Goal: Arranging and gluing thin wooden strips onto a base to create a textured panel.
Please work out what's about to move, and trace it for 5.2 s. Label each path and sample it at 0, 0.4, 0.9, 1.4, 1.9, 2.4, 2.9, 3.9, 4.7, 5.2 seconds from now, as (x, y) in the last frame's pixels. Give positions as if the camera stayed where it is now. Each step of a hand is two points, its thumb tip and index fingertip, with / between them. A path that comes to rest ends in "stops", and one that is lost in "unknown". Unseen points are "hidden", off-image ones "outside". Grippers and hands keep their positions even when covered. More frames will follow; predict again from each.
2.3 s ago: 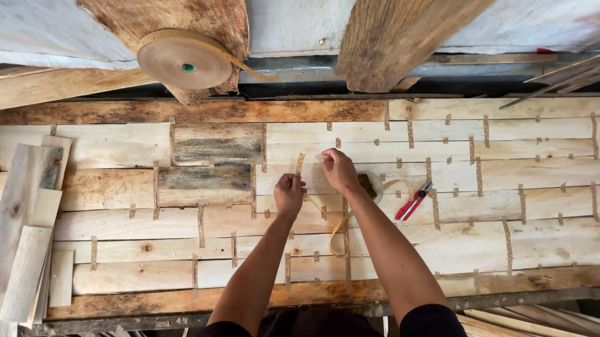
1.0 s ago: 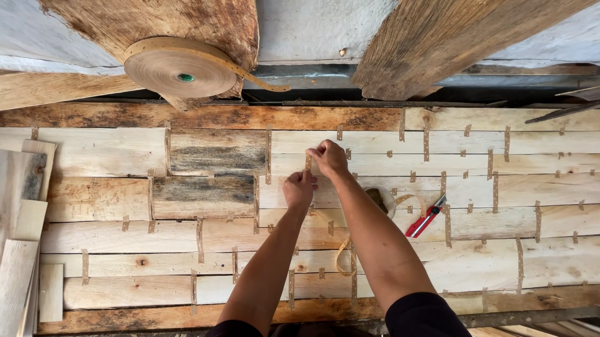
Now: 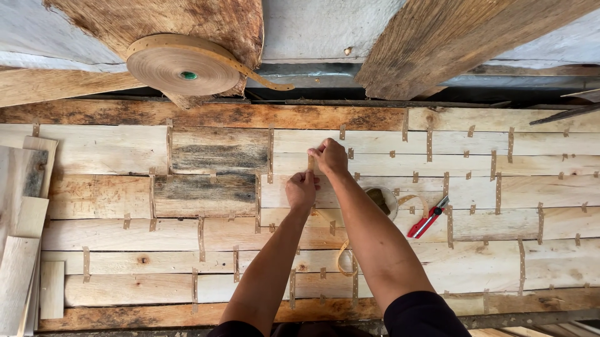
short strip of brown paper tape: (310, 163) (310, 163) (309, 163) (310, 164) (305, 157) (300, 151) (295, 144) (302, 144) stops
left hand: (311, 170)/(316, 178) (311, 171)/(316, 180) (310, 169)/(314, 178) (318, 172)/(315, 179) (336, 188)/(332, 191) (296, 167)/(283, 153) (301, 166)/(288, 143) (301, 166)/(294, 144) stops

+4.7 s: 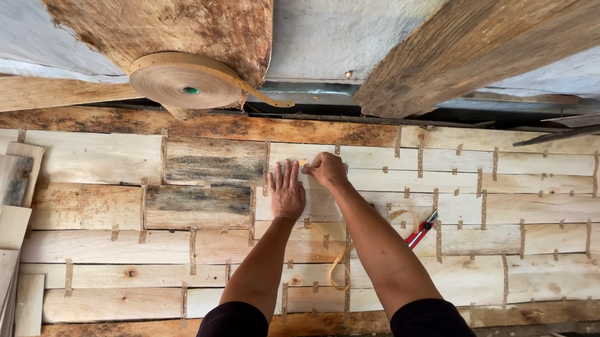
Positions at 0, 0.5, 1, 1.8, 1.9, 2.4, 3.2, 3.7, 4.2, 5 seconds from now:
red utility knife: (422, 230) (422, 230) (422, 230) (422, 230) (422, 230) (422, 230) (427, 235) (390, 221) (298, 220) (292, 192)
short strip of brown paper tape: (303, 162) (304, 163) (278, 163) (301, 189) (300, 184) (332, 205) (290, 202) (263, 199) (249, 158) (240, 145)
left hand: (300, 182)/(295, 160) (300, 184)/(296, 161) (286, 183)/(280, 163) (296, 211)/(293, 187) (296, 210)/(290, 185) (338, 231)/(327, 210) (344, 254)/(335, 227) (278, 224)/(258, 203) (264, 188)/(242, 160) (270, 188)/(232, 150)
right hand: (301, 172)/(315, 171) (300, 175)/(316, 169) (302, 180)/(319, 170) (302, 179)/(316, 170) (308, 175)/(317, 169) (340, 220)/(342, 208) (416, 246)/(434, 241) (384, 225)/(388, 215) (302, 224)/(299, 214) (295, 195)/(291, 189)

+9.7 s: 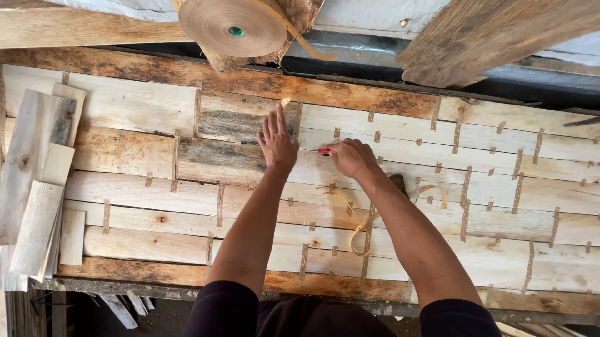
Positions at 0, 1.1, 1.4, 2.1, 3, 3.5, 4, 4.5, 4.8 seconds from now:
red utility knife: (327, 152) (326, 151) (328, 152) (335, 153) (343, 154) (352, 156) (367, 149) (326, 158) (326, 153)
left hand: (299, 144)/(274, 104) (304, 149)/(275, 114) (303, 149)/(275, 113) (303, 149)/(274, 114) (303, 148)/(275, 114) (303, 149)/(274, 114) (302, 149)/(276, 115) (290, 148)/(276, 116) (287, 147)/(276, 116)
right hand: (332, 153)/(329, 150) (333, 155)/(328, 149) (334, 154)/(330, 150) (341, 156)/(338, 152) (349, 156)/(346, 152) (358, 158)/(354, 154) (374, 154)/(369, 149) (333, 159)/(331, 160) (331, 159)/(328, 155)

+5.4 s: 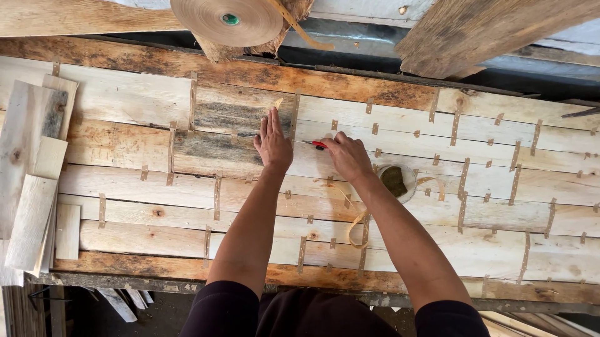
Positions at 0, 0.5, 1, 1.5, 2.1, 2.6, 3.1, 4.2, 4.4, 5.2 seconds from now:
red utility knife: (322, 144) (321, 143) (320, 144) (319, 144) (316, 145) (317, 171) (320, 174) (335, 169) (338, 169) (341, 160)
short strip of brown paper tape: (277, 103) (278, 103) (279, 103) (278, 103) (278, 105) (279, 104) (279, 103) (325, 122) stops
left hand: (287, 140)/(272, 107) (287, 140)/(272, 107) (287, 140)/(272, 107) (288, 140)/(272, 108) (288, 141)/(273, 108) (288, 141)/(273, 108) (292, 141)/(274, 108) (307, 146)/(315, 120) (308, 147)/(317, 119) (304, 150)/(318, 126)
right hand: (329, 150)/(323, 142) (330, 149)/(324, 141) (330, 149)/(321, 141) (327, 148)/(320, 141) (332, 147)/(316, 144) (323, 170)/(317, 165) (330, 170)/(331, 164) (334, 175)/(341, 171) (339, 174)/(348, 172) (345, 171)/(346, 154)

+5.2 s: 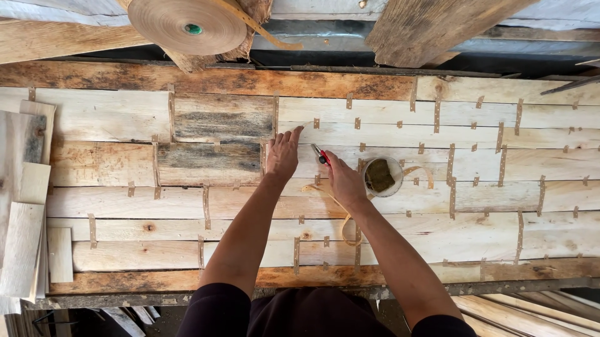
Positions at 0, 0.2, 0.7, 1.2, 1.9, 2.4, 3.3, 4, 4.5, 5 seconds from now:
right hand: (328, 167)/(328, 151) (329, 168)/(327, 149) (338, 171)/(326, 148) (336, 172)/(327, 149) (332, 170)/(328, 149) (331, 170)/(328, 149) (340, 173)/(325, 148) (339, 167)/(326, 147) stops

